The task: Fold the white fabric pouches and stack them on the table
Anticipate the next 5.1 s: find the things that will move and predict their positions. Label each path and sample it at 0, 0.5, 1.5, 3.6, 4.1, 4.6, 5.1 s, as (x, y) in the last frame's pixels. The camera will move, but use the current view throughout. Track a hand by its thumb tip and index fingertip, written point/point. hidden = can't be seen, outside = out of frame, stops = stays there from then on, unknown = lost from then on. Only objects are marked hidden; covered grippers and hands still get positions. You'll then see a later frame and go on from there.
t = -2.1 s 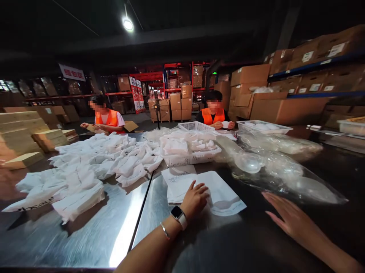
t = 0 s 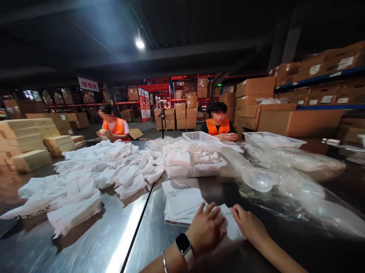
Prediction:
white fabric pouch: (227, 221) (222, 227) (162, 172) hidden hidden hidden hidden
clear round plastic cup: hidden hidden hidden (226, 190) (219, 192) (222, 187) (223, 191)
left hand: (221, 226)/(224, 215) (217, 235)/(218, 214) (162, 178)/(164, 172) (184, 205)/(185, 208) (190, 205)/(194, 204) (189, 208)/(190, 210) (188, 205)/(190, 206)
right hand: (234, 207)/(231, 210) (215, 204)/(211, 207) (213, 196)/(208, 207) (227, 201)/(218, 195) (241, 195)/(227, 184) (223, 198)/(220, 193) (220, 200)/(215, 193)

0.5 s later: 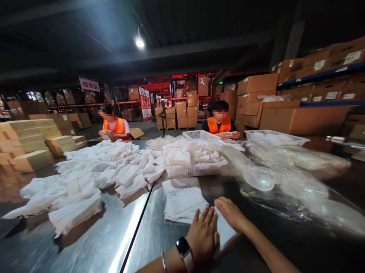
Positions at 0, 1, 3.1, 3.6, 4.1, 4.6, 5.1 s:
white fabric pouch: (222, 227) (162, 172) hidden hidden hidden hidden hidden
clear round plastic cup: hidden hidden (227, 190) (220, 192) (223, 186) (224, 191) (224, 195)
left hand: (218, 235)/(219, 214) (162, 178)/(165, 172) (184, 205)/(185, 207) (191, 205)/(195, 203) (190, 208)/(191, 210) (189, 204)/(191, 205) (189, 207)/(191, 208)
right hand: (215, 204)/(212, 207) (213, 195)/(209, 207) (228, 201)/(219, 194) (242, 195)/(228, 184) (224, 197)/(221, 192) (221, 200)/(216, 193) (219, 201)/(216, 198)

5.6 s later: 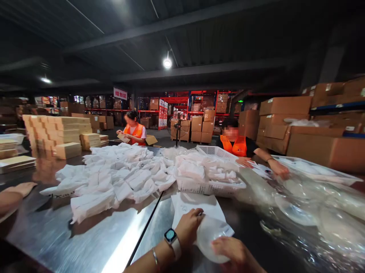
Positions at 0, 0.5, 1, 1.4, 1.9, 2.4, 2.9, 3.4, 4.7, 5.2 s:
white fabric pouch: (204, 218) (202, 207) (226, 231) (227, 228) (232, 230) (233, 232) (227, 229) (231, 233) (247, 271) outside
left hand: (197, 227)/(207, 221) (215, 235)/(221, 234) (231, 266)/(233, 268) (207, 241)/(207, 216) (211, 234)/(206, 223) (212, 228)/(207, 221) (213, 235)/(204, 217) (225, 252)/(215, 228) (224, 256)/(241, 250) (226, 262)/(239, 257)

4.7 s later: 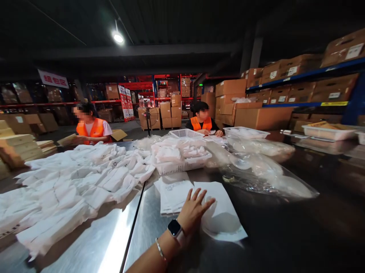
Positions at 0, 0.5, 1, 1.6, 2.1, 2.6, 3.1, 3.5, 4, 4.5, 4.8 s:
white fabric pouch: (220, 211) (220, 213) (214, 209) (211, 199) (211, 200) (212, 201) (210, 202) (213, 201) (211, 200) (207, 196) (205, 195)
left hand: (204, 209)/(215, 200) (206, 212)/(214, 205) (205, 212)/(208, 210) (202, 201)/(206, 202) unknown

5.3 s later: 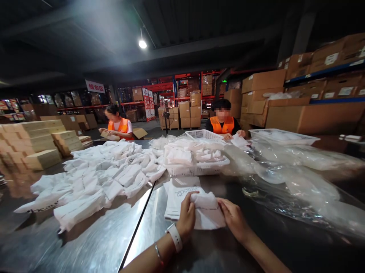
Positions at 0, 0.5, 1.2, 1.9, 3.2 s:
white fabric pouch: (208, 211) (225, 235) (228, 235) (218, 243) (224, 208)
left hand: (195, 201)/(197, 194) (207, 202)/(207, 213) (211, 223)/(208, 220) (203, 205)/(200, 210) (202, 200)/(218, 205)
right hand: (218, 199)/(211, 203) (217, 204)/(224, 207) (219, 204)/(222, 203) (218, 221)/(211, 219) (236, 191)/(230, 191)

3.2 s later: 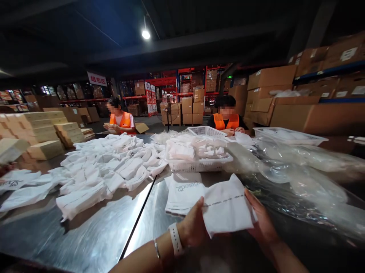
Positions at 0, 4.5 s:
left hand: (205, 197)/(221, 202) (184, 199)/(186, 202)
right hand: (240, 189)/(234, 189) (235, 198)/(228, 201)

